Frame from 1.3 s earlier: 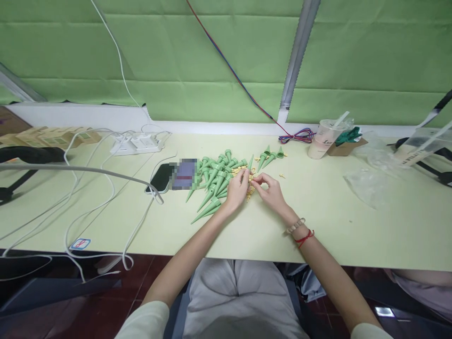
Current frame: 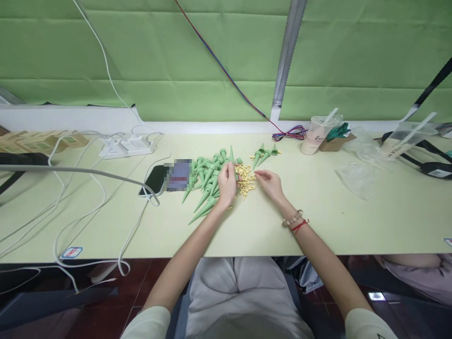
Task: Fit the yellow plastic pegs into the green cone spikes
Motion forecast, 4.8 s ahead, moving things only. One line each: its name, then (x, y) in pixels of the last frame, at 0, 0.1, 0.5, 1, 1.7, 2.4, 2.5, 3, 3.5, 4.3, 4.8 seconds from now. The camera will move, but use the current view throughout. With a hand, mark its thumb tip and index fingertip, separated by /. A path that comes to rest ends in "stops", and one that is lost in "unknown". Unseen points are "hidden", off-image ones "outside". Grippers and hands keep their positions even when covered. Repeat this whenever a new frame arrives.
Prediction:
green cone spike: (232, 158) (232, 158) (244, 163) (250, 170) (246, 169) (243, 166) (243, 165) (243, 165) (247, 174) (240, 163) (248, 172)
yellow plastic peg: (254, 173) (257, 172) (247, 177) (249, 182) (249, 180) (246, 179) (247, 181) (246, 180) (245, 180) (244, 179) (249, 184)
left hand: (232, 162)/(240, 167) (232, 163)/(240, 167) (243, 168)/(247, 172) (247, 174)/(250, 170) (245, 173)/(244, 172) (242, 169)/(240, 169) (242, 169)/(242, 171) (242, 166)/(247, 175) (248, 173)/(247, 173) (239, 167)/(244, 168) (246, 176)/(247, 174)
right hand: (255, 174)/(254, 173) (257, 173)/(256, 173) (248, 179)/(247, 177) (249, 178)/(244, 178) (243, 184)/(245, 176) (245, 181)/(255, 173) (246, 181)/(256, 174) (248, 183)/(252, 179) (245, 183)/(246, 181) (244, 181)/(244, 179) (245, 188)/(248, 187)

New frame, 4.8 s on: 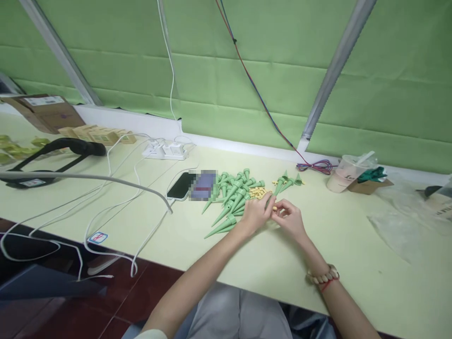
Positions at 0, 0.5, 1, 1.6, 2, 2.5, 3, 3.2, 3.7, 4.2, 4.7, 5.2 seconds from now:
left hand: (272, 199)/(272, 198) (269, 197)/(271, 205) (267, 196)/(270, 200) (266, 196)/(267, 199) (275, 200)/(273, 195) (273, 201)/(272, 196) (272, 197)/(278, 192) (275, 199)/(281, 194) (275, 199)/(281, 195) (271, 194)/(275, 194) (268, 193)/(274, 193) (276, 196)/(283, 194)
right hand: (269, 211)/(273, 211) (268, 212)/(275, 218) (270, 207)/(268, 204) (265, 211)/(270, 211) (271, 210)/(273, 205) (271, 211)/(277, 217) (273, 206)/(270, 207) (275, 206)/(272, 205) (272, 208)/(274, 206) (271, 207)/(273, 207) (272, 205)/(270, 202) (276, 203)/(272, 202)

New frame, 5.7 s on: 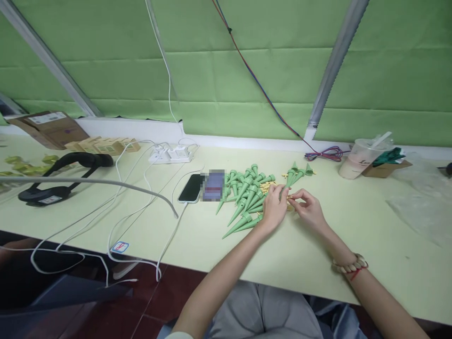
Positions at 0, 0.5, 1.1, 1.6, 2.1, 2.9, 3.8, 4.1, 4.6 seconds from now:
yellow plastic peg: (290, 199) (288, 194) (292, 196) (284, 193) (289, 198) (288, 193) (288, 195) (285, 188) (289, 190)
left hand: (287, 190)/(290, 188) (286, 186)/(290, 185) (290, 186)/(292, 185) (281, 183)/(286, 185) (288, 185)/(294, 185) (284, 182)/(287, 181) (285, 182)/(285, 183) (281, 179)/(279, 181) (287, 181)/(284, 184)
right hand: (289, 200)/(293, 201) (290, 193)/(285, 195) (290, 196)/(291, 197) (288, 197)/(285, 194) (290, 198)/(284, 197) (291, 192)/(286, 193) (287, 199)/(293, 198) (285, 195)/(281, 189) (289, 196)/(285, 189)

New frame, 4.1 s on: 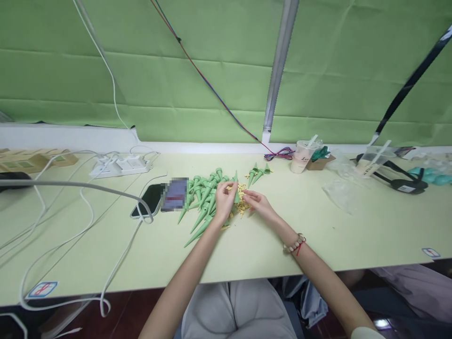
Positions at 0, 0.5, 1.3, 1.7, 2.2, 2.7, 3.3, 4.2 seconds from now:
green cone spike: (236, 187) (239, 190) (244, 189) (248, 187) (243, 184) (246, 186) (245, 185) (242, 182)
left hand: (237, 183)/(237, 185) (241, 185)/(241, 187) (244, 186)/(249, 188) (246, 190)/(250, 186) (243, 189)/(244, 186) (243, 188)/(247, 185) (245, 188)/(247, 194) (242, 186)/(244, 188)
right hand: (242, 197)/(240, 192) (245, 197)/(242, 192) (250, 195)/(248, 195) (249, 194)/(246, 194) (247, 195)/(247, 199) (244, 195)/(243, 199) (250, 199)/(248, 201) (248, 195)/(245, 191)

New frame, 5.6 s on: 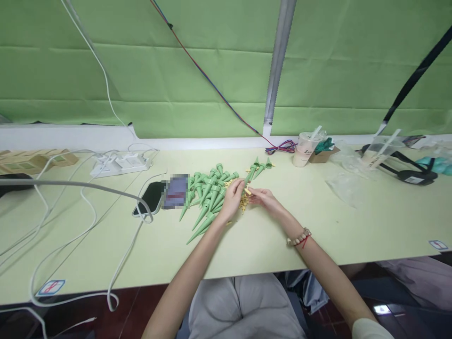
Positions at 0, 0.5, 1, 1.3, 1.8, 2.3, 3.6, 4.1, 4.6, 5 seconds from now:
right hand: (249, 188)/(246, 192) (247, 195)/(248, 195) (248, 187)/(248, 194) (248, 189)/(247, 194) (247, 192)/(244, 191) (249, 189)/(245, 192) (243, 197)/(246, 196) (246, 193)/(244, 190) (246, 197)/(242, 197) (244, 199)/(244, 197)

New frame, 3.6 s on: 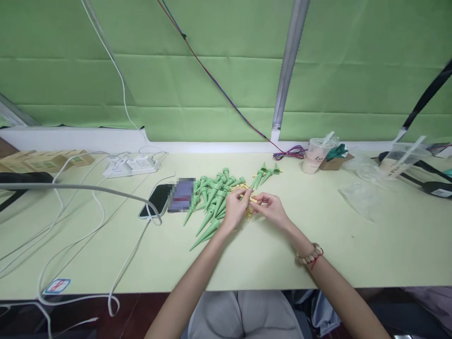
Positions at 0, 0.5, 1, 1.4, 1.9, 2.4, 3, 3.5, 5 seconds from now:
right hand: (250, 203)/(254, 203) (253, 199)/(251, 197) (253, 204)/(249, 204) (251, 207)/(251, 204) (250, 204)/(252, 203) (249, 209)/(254, 208) (247, 204)/(247, 200) (248, 202)/(242, 203) (246, 203)/(246, 208)

